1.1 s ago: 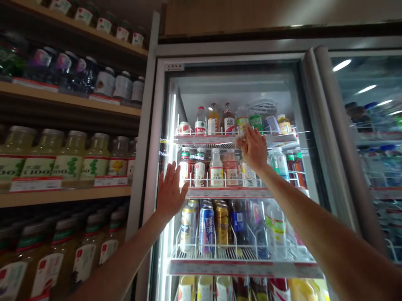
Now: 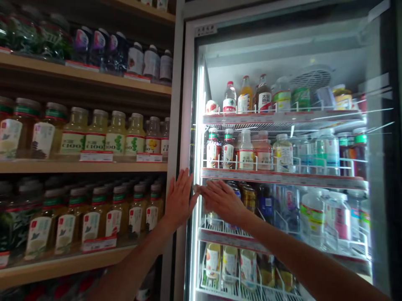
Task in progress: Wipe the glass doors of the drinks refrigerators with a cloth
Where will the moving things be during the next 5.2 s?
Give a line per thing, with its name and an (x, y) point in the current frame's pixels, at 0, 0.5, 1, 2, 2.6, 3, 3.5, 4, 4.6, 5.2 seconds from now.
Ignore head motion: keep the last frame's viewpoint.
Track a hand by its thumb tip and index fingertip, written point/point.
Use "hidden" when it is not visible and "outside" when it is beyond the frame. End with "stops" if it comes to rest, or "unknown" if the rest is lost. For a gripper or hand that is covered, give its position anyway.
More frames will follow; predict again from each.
small crumpled beige cloth: (199, 191) (208, 219) (237, 187) (263, 219) (301, 224) (318, 231) (370, 236) (337, 226) (311, 230) (388, 230)
left hand: (196, 192)/(193, 174) (201, 208)/(197, 189) (212, 217)/(209, 197) (232, 223)/(230, 206) (252, 234)/(251, 214) stops
right hand: (213, 195)/(200, 185) (220, 225)/(208, 217) (242, 206)/(234, 194) (271, 230)/(271, 214) (304, 234)/(305, 218) (319, 240)/(322, 224) (354, 243)/(367, 226) (329, 237)/(339, 222) (323, 242)/(328, 225) (366, 239)/(383, 223)

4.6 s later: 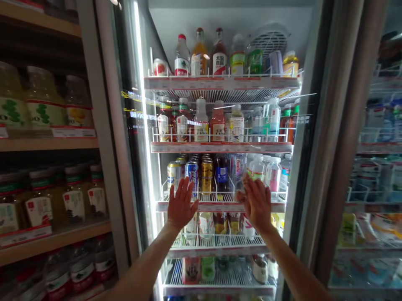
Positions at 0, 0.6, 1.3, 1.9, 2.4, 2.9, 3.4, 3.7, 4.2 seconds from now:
small crumpled beige cloth: (243, 189) (292, 181) (225, 185) (187, 175) (184, 170) (232, 160) (275, 155) (265, 158) (279, 154)
right hand: (251, 197)/(253, 184) (279, 190)/(289, 176) (228, 191)/(228, 178) (189, 185)/(189, 170) (189, 177)/(185, 164) (227, 167)/(230, 152) (264, 164)/(271, 149) (266, 166)/(269, 150) (272, 162)/(279, 146)

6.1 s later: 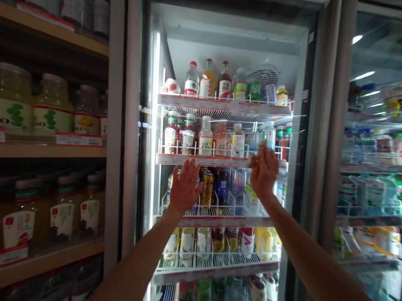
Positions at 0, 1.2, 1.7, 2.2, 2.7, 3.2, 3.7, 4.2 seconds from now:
small crumpled beige cloth: (258, 156) (261, 167) (225, 188) (250, 172) (245, 184) (216, 219) (185, 217) (180, 203)
left hand: (202, 181)/(200, 164) (204, 183)/(201, 165) (203, 182)/(200, 164) (197, 192)/(198, 175) (195, 194)/(197, 177) (195, 193)/(197, 177) (155, 222)/(154, 203) (140, 239)/(146, 218)
right hand: (255, 166)/(257, 151) (255, 181)/(255, 167) (237, 190)/(235, 176) (242, 184)/(244, 169) (244, 199)/(245, 185) (226, 210)/(219, 199) (191, 217)/(181, 207) (186, 220)/(175, 210)

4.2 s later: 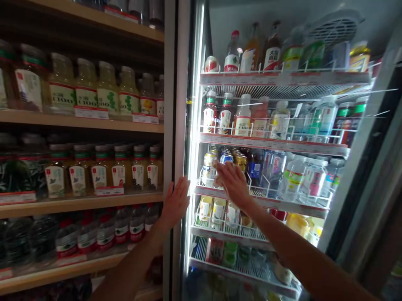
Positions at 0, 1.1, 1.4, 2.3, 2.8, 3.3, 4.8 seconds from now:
small crumpled beige cloth: (218, 174) (282, 202) (286, 198) (329, 181) (269, 179) (280, 171) (318, 137)
left hand: (187, 196)/(191, 182) (229, 201)/(231, 186) (230, 201)/(233, 186) (233, 188)/(230, 172) (232, 188)/(228, 172) (234, 180)/(234, 163) (244, 156)/(242, 138)
right hand: (222, 189)/(214, 179) (288, 209)/(283, 197) (295, 204)/(301, 191) (309, 190)/(323, 177) (281, 187)/(284, 173) (287, 175)/(290, 161) (325, 142)/(324, 127)

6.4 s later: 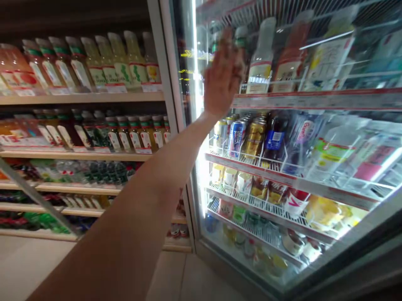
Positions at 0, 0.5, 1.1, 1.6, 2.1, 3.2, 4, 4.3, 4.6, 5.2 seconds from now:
small crumpled beige cloth: (225, 55) (208, 51) (233, 51) (195, 41) (275, 43) (253, 89) (303, 29) outside outside outside
left hand: (245, 77)/(241, 54) (227, 68)/(216, 48) (237, 78)/(240, 50) (217, 59)/(208, 21) (258, 76)/(272, 44) (244, 105)/(255, 82) (288, 72)/(311, 32) (347, 43)/outside outside outside

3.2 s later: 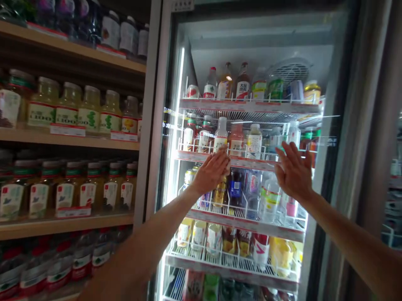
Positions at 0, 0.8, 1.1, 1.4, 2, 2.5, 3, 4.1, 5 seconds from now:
small crumpled beige cloth: (224, 156) (245, 133) (267, 131) (303, 128) (269, 121) (257, 152) (202, 153) (172, 180) (213, 176)
left hand: (218, 166)/(224, 152) (242, 150)/(249, 136) (264, 144)/(271, 130) (305, 144)/(309, 133) (281, 141)/(283, 127) (254, 164)/(263, 150) (211, 171)/(213, 156) (182, 198)/(181, 185) (217, 196)/(222, 183)
right hand: (276, 165)/(276, 148) (301, 160)/(302, 142) (316, 159)/(318, 140) (330, 155)/(338, 133) (329, 152)/(336, 131) (284, 157)/(288, 138) (262, 165)/(262, 147) (242, 186)/(240, 169) (252, 201)/(250, 184)

